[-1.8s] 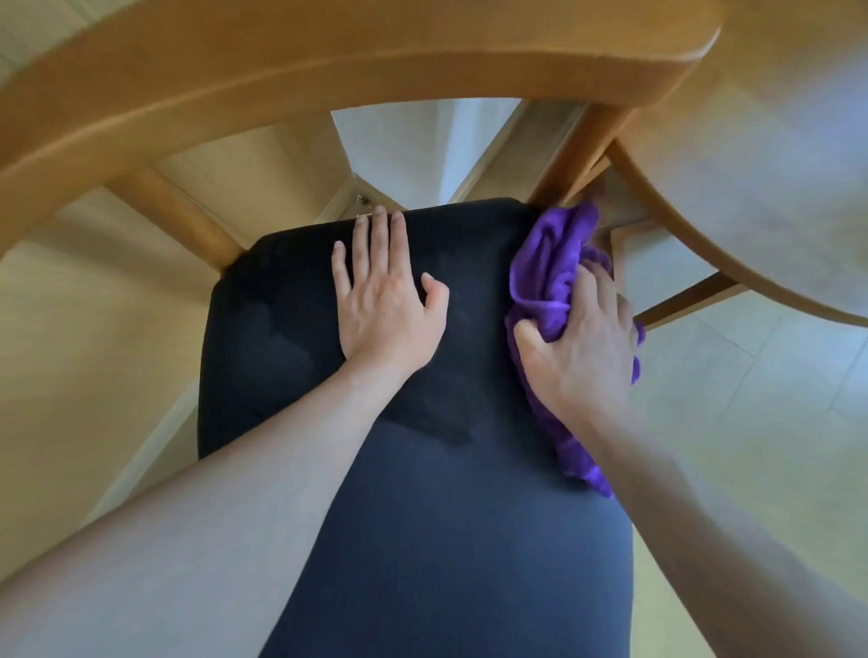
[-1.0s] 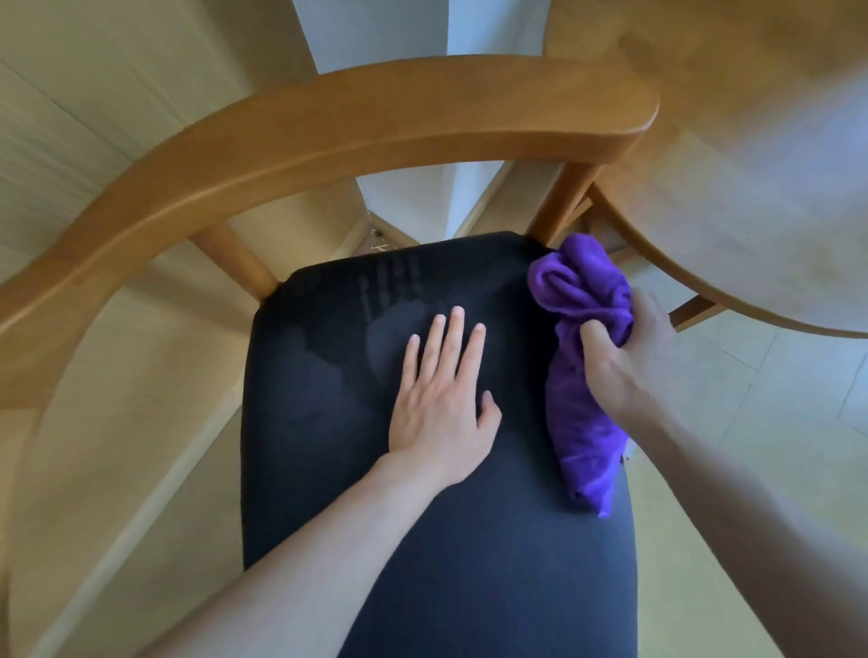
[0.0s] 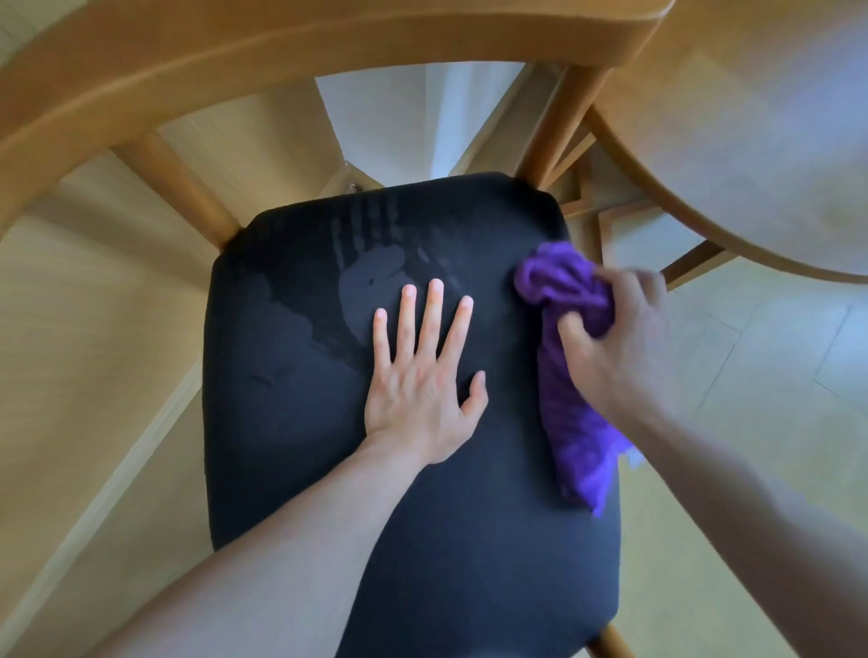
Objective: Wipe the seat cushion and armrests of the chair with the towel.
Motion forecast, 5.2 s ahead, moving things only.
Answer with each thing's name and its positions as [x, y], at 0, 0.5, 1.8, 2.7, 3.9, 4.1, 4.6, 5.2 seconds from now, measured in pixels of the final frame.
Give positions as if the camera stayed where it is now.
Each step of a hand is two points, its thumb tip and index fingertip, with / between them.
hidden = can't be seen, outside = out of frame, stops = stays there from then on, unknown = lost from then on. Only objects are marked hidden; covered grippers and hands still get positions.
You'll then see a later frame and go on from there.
purple towel: [575, 364] [575, 392] [587, 464] [559, 458] [565, 484] [591, 479] [579, 573] [582, 466]
left hand: [474, 372]/[457, 300] [471, 371]/[455, 298] [467, 361]/[457, 293] [410, 457]/[394, 384] [405, 460]/[392, 385] [406, 459]/[393, 385] [405, 459]/[393, 385] [451, 499]/[432, 426]
right hand: [570, 310]/[586, 274] [539, 400]/[560, 363] [557, 450]/[562, 408] [477, 498]/[492, 453] [511, 527]/[526, 496] [589, 428]/[604, 425] [585, 612]/[580, 565] [568, 487]/[547, 433]

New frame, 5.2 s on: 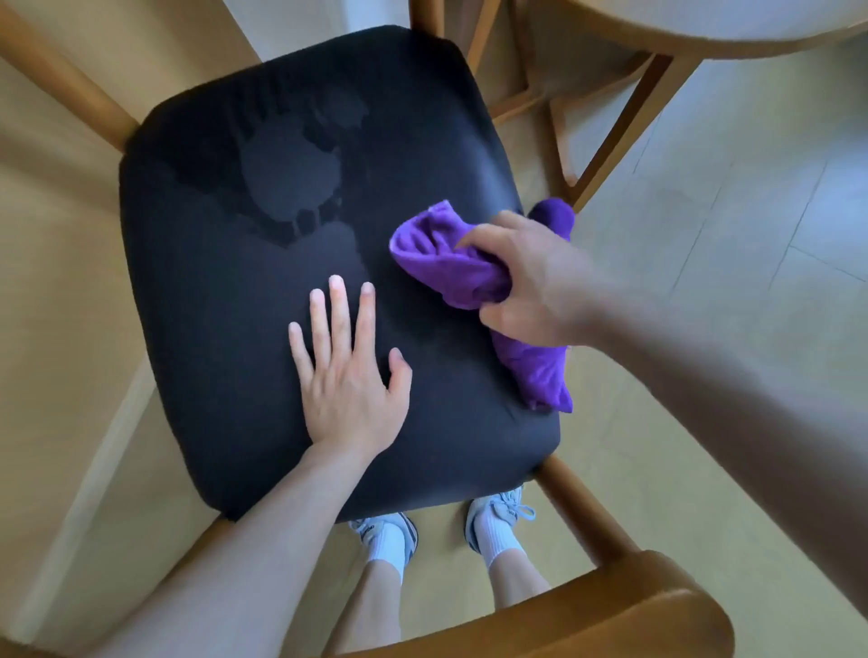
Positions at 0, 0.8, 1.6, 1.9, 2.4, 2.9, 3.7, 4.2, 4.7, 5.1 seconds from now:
purple towel: [495, 292] [543, 304] [484, 333] [491, 377] [489, 364] [589, 407] [517, 388] [558, 402] [458, 413] [481, 403]
left hand: [386, 354]/[357, 288] [387, 356]/[358, 287] [411, 454]/[341, 366] [514, 611]/[407, 522] [520, 606]/[415, 545] [533, 583]/[458, 520] [538, 580]/[454, 521] [542, 578]/[441, 519] [546, 582]/[461, 525] [531, 599]/[440, 533]
right hand: [481, 311]/[461, 269] [563, 308]/[529, 262] [438, 313]/[425, 279] [508, 421]/[468, 381] [438, 344]/[401, 319] [569, 451]/[550, 439] [470, 395]/[421, 403] [586, 432]/[547, 463] [477, 469]/[400, 473] [418, 484]/[419, 486]

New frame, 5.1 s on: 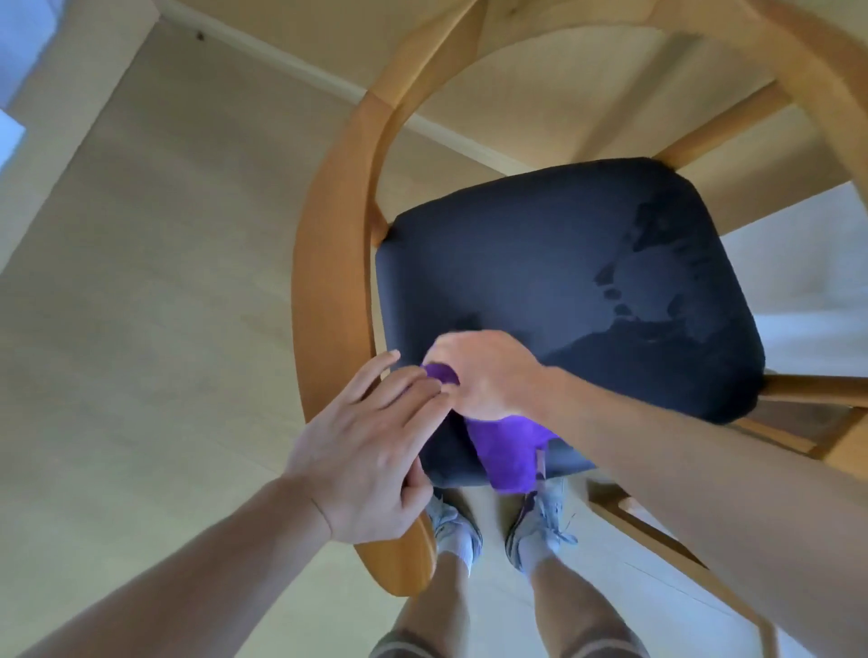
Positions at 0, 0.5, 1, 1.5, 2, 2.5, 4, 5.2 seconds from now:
purple towel: [502, 427] [479, 428] [441, 323] [445, 415] [450, 418] [456, 359] [467, 397] [449, 282]
left hand: [412, 463]/[439, 402] [403, 433]/[389, 337] [400, 438]/[395, 390] [404, 429]/[393, 389] [405, 431]/[392, 388] [402, 432]/[393, 391] [407, 434]/[400, 389] [398, 451]/[400, 416]
right hand: [443, 380]/[435, 380] [481, 482]/[427, 446] [406, 311]/[388, 267] [417, 421]/[423, 425] [410, 416]/[395, 393] [405, 332]/[370, 293] [439, 454]/[416, 433] [415, 232]/[405, 205]

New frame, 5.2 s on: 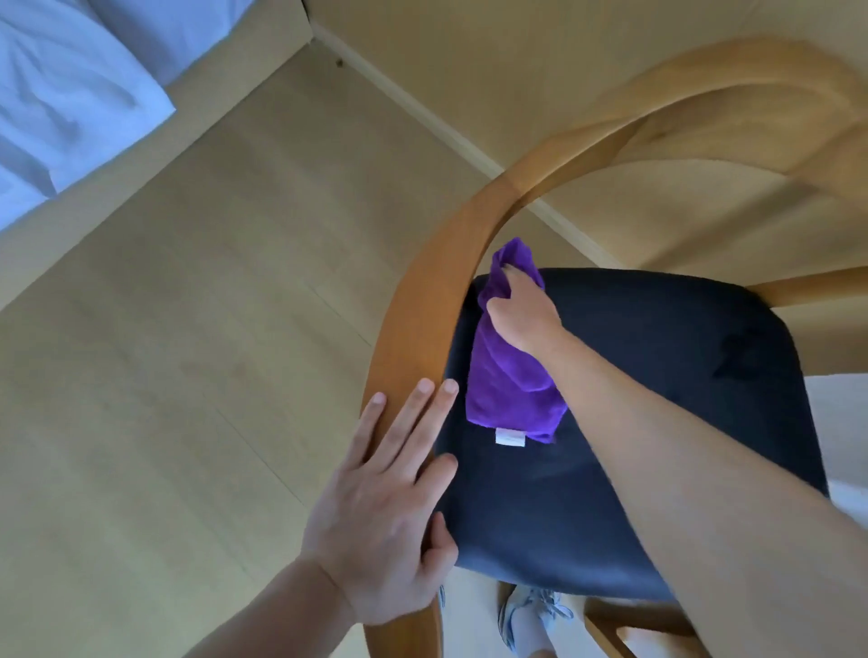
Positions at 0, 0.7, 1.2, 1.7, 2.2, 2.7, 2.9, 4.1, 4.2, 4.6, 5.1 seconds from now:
purple towel: [513, 355] [503, 425] [511, 347] [530, 385] [501, 383] [529, 350] [506, 374] [576, 475] [540, 443] [548, 501] [514, 484]
left hand: [430, 527]/[440, 489] [474, 338]/[503, 267] [504, 254]/[554, 208] [501, 263]/[516, 254] [497, 269]/[502, 275] [493, 274]/[481, 287] [492, 278]/[495, 285] [483, 309]/[532, 310] [485, 308]/[532, 310] [487, 307]/[532, 308] [489, 313]/[532, 308]
right hand: [494, 300]/[491, 270] [447, 449]/[449, 393] [488, 283]/[498, 256] [506, 344]/[496, 343] [459, 356]/[481, 306] [535, 315]/[578, 275] [470, 350]/[511, 308] [557, 423]/[613, 401] [489, 408]/[540, 369] [535, 471]/[593, 447] [501, 471]/[506, 419]

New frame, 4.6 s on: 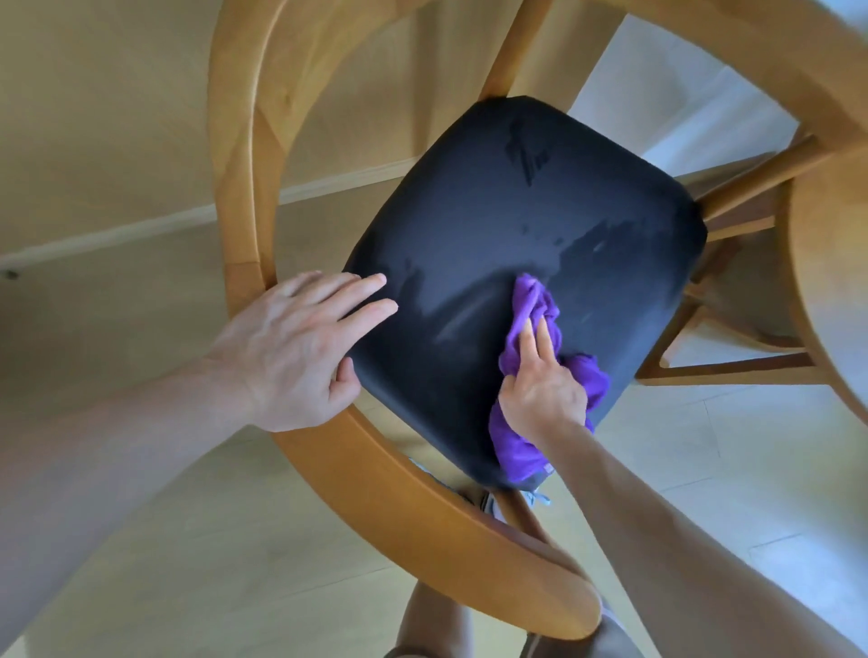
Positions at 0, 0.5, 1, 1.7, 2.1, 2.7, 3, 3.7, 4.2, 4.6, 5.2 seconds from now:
purple towel: [540, 384] [512, 400] [525, 433] [529, 412] [507, 400] [511, 356] [511, 375] [594, 395] [578, 408] [665, 282] [621, 294]
left hand: [344, 358]/[374, 309] [351, 360]/[375, 308] [435, 372]/[440, 313] [433, 380]/[434, 326] [428, 378]/[432, 321] [441, 379]/[438, 319] [439, 378]/[440, 317] [456, 384]/[485, 314] [477, 416]/[506, 310] [491, 397]/[510, 310] [551, 292]/[585, 177]
right hand: [512, 377]/[522, 319] [496, 404]/[458, 370] [498, 467]/[489, 429] [479, 402]/[481, 372] [460, 388]/[422, 362] [449, 361]/[438, 313] [486, 362]/[455, 330] [588, 382]/[587, 330] [568, 396]/[540, 347] [679, 247]/[708, 207] [584, 295]/[573, 249]

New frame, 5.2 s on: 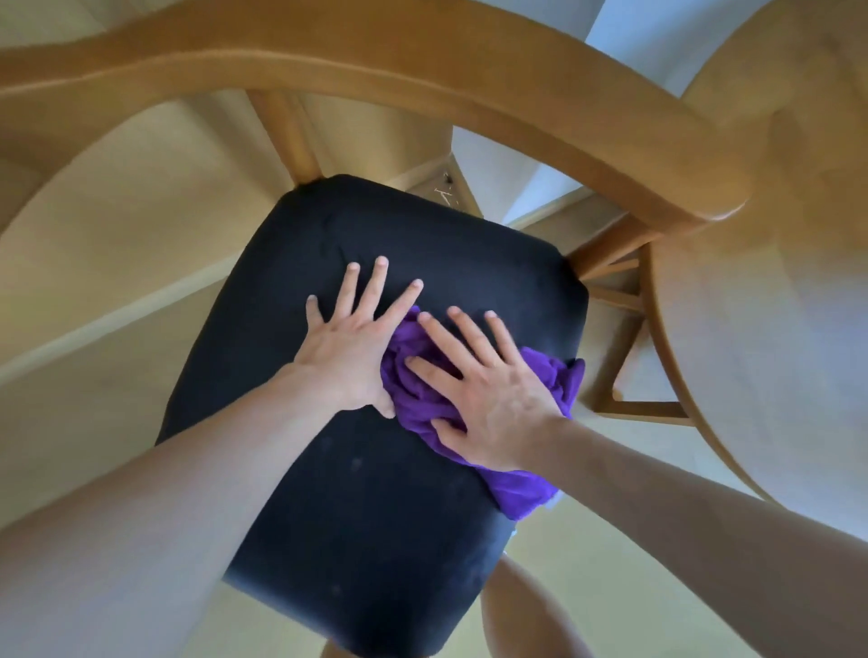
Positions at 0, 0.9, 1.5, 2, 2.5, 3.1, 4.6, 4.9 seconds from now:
purple towel: [481, 407] [458, 434] [469, 396] [488, 365] [514, 328] [514, 314] [453, 363] [469, 303]
left hand: [403, 414]/[412, 272] [403, 410]/[413, 276] [402, 417]/[417, 275] [402, 415]/[415, 272] [362, 346]/[394, 216] [360, 343]/[392, 216] [316, 361]/[330, 235] [319, 362]/[328, 235]
right hand: [437, 418]/[416, 360] [403, 404]/[412, 375] [435, 346]/[453, 317] [483, 304]/[526, 279] [500, 253]/[517, 240] [518, 252]/[545, 224] [419, 325]/[398, 302] [406, 258]/[430, 215]

